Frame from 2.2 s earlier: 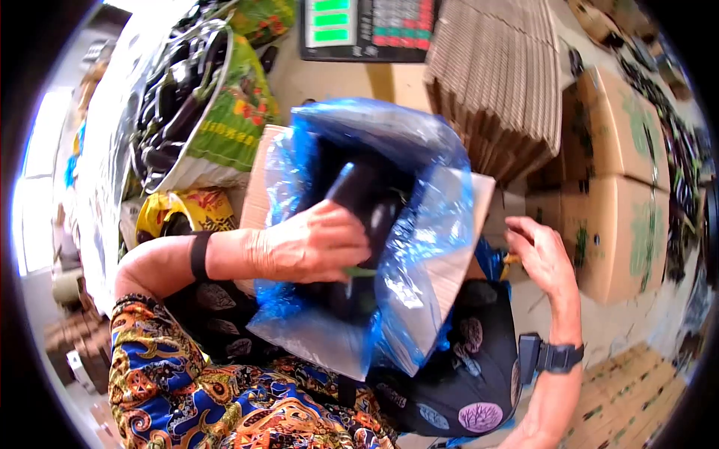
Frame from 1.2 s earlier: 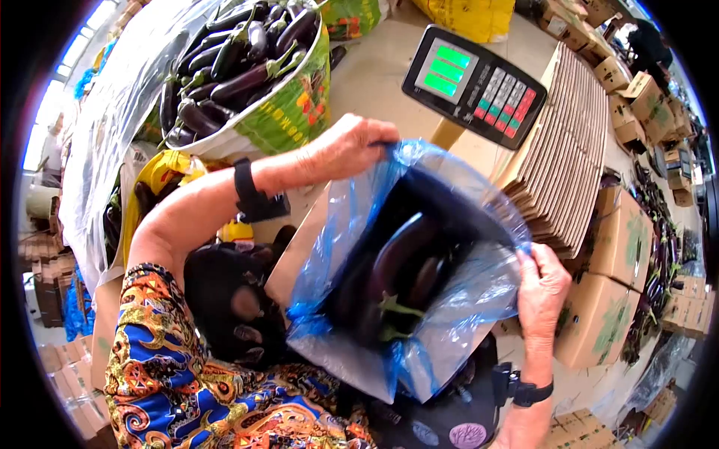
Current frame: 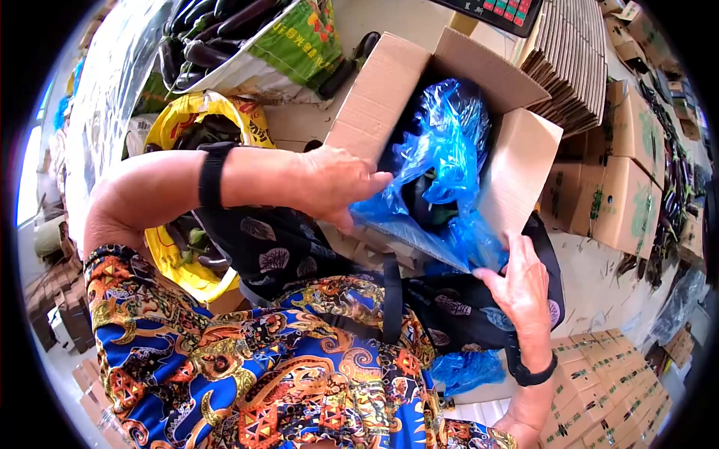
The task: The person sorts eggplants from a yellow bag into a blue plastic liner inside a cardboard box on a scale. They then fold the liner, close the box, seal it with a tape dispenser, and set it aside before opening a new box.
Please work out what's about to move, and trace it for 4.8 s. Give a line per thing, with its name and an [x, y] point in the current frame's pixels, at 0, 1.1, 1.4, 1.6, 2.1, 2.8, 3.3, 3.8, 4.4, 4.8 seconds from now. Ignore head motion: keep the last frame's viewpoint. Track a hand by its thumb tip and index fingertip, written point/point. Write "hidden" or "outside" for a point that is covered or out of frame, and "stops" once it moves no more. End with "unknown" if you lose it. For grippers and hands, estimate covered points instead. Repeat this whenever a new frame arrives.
blue plastic liner: [436, 180] [436, 179] [431, 177] [442, 167] [460, 153] [443, 146] [426, 166] [426, 169] [426, 168] [436, 148]
left hand: [345, 221]/[370, 186] [413, 119]/[414, 125] [386, 207]/[389, 184] [447, 152]/[437, 152] [467, 135]/[503, 141] [458, 178]/[463, 173] [440, 153]/[448, 150] [438, 150]/[438, 144] [460, 76]/[483, 75] [437, 126]/[458, 109]
right hand: [487, 267]/[500, 244] [513, 232]/[505, 215] [456, 232]/[465, 215] [495, 163]/[482, 156] [458, 158]/[461, 150] [474, 117]/[467, 109] [447, 157]/[444, 147] [454, 174]/[449, 158] [449, 165]/[448, 157] [435, 207]/[445, 172]

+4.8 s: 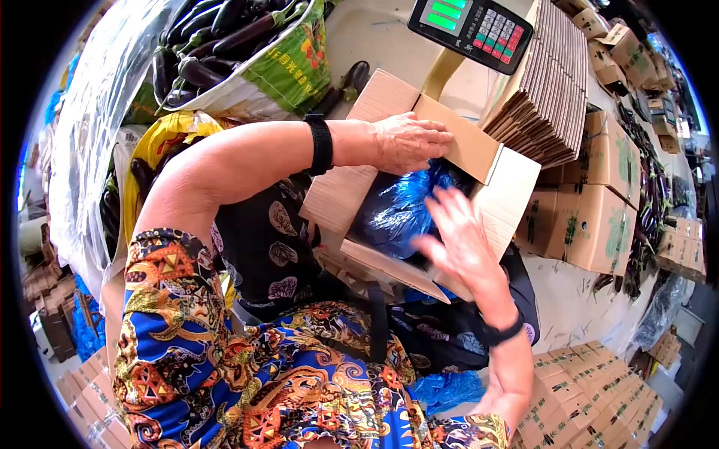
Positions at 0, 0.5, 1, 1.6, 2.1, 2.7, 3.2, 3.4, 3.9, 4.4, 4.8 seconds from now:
cardboard box with green print: [419, 191] [419, 193] [412, 186] [405, 181] [421, 188] [415, 182] stops
bunch of crumpled blue plastic bags: hidden hidden [422, 291] [422, 291] [422, 291] [422, 291] [469, 260] [456, 270] [454, 291] [468, 279] [444, 310]
left hand: [422, 165]/[443, 148] [399, 209]/[447, 151] [390, 202]/[447, 149] [412, 97]/[408, 75] [448, 161]/[465, 122] [452, 146]/[474, 123] [440, 139]/[468, 119] [441, 138]/[466, 117] [436, 131]/[458, 111] [439, 134]/[465, 116] [440, 133]/[464, 116]
right hand: [419, 243]/[429, 210] [421, 236]/[438, 220] [406, 238]/[459, 196] [413, 227]/[434, 196] [413, 227]/[429, 197] [533, 279]/[540, 271] [459, 278]/[465, 268] [441, 294]/[449, 287] [461, 285]/[461, 288] [455, 273]/[454, 268] [415, 331]/[420, 329]

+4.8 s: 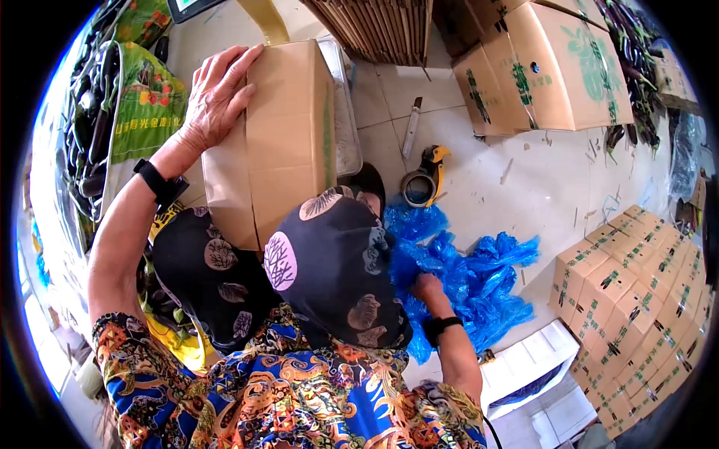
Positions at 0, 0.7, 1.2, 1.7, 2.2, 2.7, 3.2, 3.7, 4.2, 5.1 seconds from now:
cardboard box with green print: [270, 140] [270, 140] [270, 140] [270, 140] [270, 140] [270, 140] [270, 140] [270, 140] [226, 151] [242, 157]
yellow tape dispenser: [426, 177] [417, 165] [279, 98] [151, 161] [143, 169] [136, 180] [148, 181] [132, 183] [113, 176] [225, 157]
bunch of crumpled blue plastic bags: [422, 253] [431, 332] stops
left hand: [243, 86]/[256, 46] [242, 88]/[250, 50] [252, 88]/[254, 50] [209, 75]/[212, 53] [154, 134]/[181, 137] [164, 135]/[176, 140] [191, 138]/[192, 143] [249, 139]/[243, 136] [242, 79]/[230, 44] [258, 83]/[250, 49]
right hand: [412, 282]/[418, 276] [432, 175]/[444, 169] [388, 113]/[391, 86] [237, 174]/[243, 96] [236, 169]/[235, 102] [235, 176]/[218, 109] [261, 177]/[247, 111] [259, 177]/[240, 118] [258, 176]/[243, 114] [376, 170]/[367, 113]

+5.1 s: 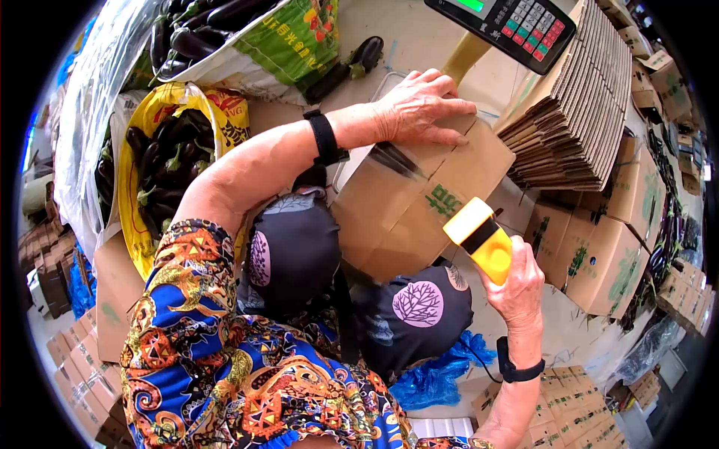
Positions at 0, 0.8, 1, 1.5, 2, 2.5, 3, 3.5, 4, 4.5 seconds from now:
cardboard box with green print: [416, 193] [426, 181] [407, 166] [383, 145] [388, 143] [423, 171] [377, 143] [375, 133] [380, 132] [381, 132]
yellow tape dispenser: [481, 240] [489, 239] [443, 184] [383, 129] [454, 213] [490, 226] [377, 117] [456, 198] [471, 241] [454, 190]
left hand: [456, 141]/[471, 110] [398, 143]/[410, 149] [370, 104]/[378, 114] [377, 80]/[378, 76] [370, 83]/[375, 93] [393, 105]/[402, 130] [364, 93]/[377, 81] [354, 73]/[358, 78] [351, 70]/[350, 83] [354, 73]/[358, 77]
right hand: [481, 268]/[510, 238] [477, 255]/[508, 231] [452, 218]/[479, 190] [398, 167]/[427, 127] [448, 228]/[470, 207] [480, 243]/[507, 217] [384, 152]/[422, 114] [449, 217]/[482, 194] [460, 255]/[485, 244] [436, 189]/[441, 179]

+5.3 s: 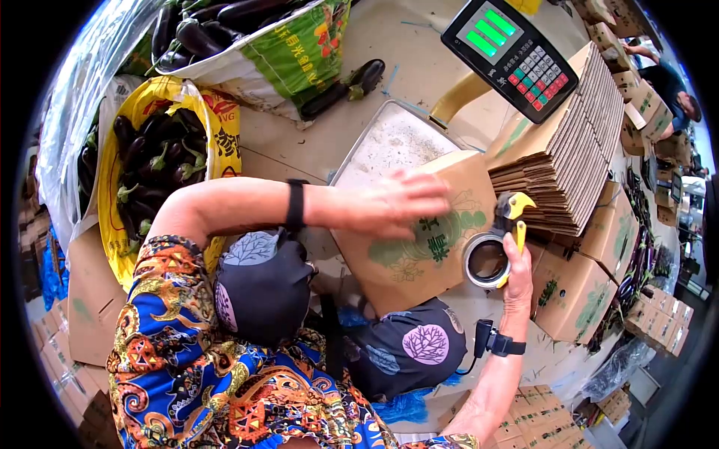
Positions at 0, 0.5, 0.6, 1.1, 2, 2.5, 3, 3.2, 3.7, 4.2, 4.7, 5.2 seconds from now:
cardboard box with green print: [416, 233] [375, 208] [380, 215] [380, 215] [364, 209] [412, 188] [421, 211] stops
yellow tape dispenser: [498, 240] [433, 198] [444, 207] [465, 291] [472, 190] [526, 247] [490, 285] [505, 285] [481, 234] [452, 221] [440, 202] [431, 198]
left hand: [408, 235]/[441, 200] [328, 197]/[334, 198] [328, 164]/[331, 158] [523, 175]/[516, 169] [324, 202]/[328, 214] [380, 111]/[365, 111] [431, 126]/[421, 112] [444, 144]/[446, 114] [459, 174]/[466, 197] [327, 89]/[330, 100] [318, 82]/[315, 97] [366, 141]/[363, 146]
right hand: [510, 239]/[505, 234] [434, 199]/[453, 174] [447, 212]/[467, 182] [471, 296]/[469, 282] [484, 188]/[476, 182] [545, 255]/[525, 240] [501, 289]/[501, 272] [495, 298]/[516, 274] [454, 258]/[505, 230] [436, 256]/[479, 223] [428, 234]/[470, 209] [420, 228]/[456, 193]

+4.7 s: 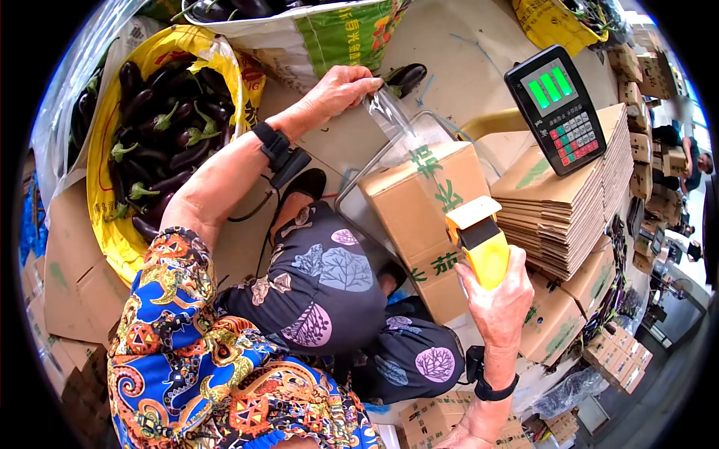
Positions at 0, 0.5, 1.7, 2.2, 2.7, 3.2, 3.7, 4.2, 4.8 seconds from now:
cardboard box with green print: [433, 228] [433, 228] [438, 227] [438, 218] [441, 228] [428, 235] [444, 237] [455, 250] [455, 253]
yellow tape dispenser: [480, 241] [469, 232] [477, 244] [484, 252] [480, 247] [473, 250] [469, 308] [441, 286] [440, 277]
left hand: [379, 83]/[370, 97] [401, 149]/[395, 152] [412, 137]/[411, 130] [439, 123]/[454, 130] [459, 131]/[463, 138] [466, 165]/[470, 130] [453, 156]/[467, 129] stops
right hand: [463, 266]/[503, 253] [452, 256]/[491, 234] [461, 265]/[496, 243] [461, 269]/[498, 247] [463, 267]/[497, 243] [466, 278]/[501, 261] [460, 317]/[488, 309] [432, 296]/[452, 293] [441, 287]/[448, 286]

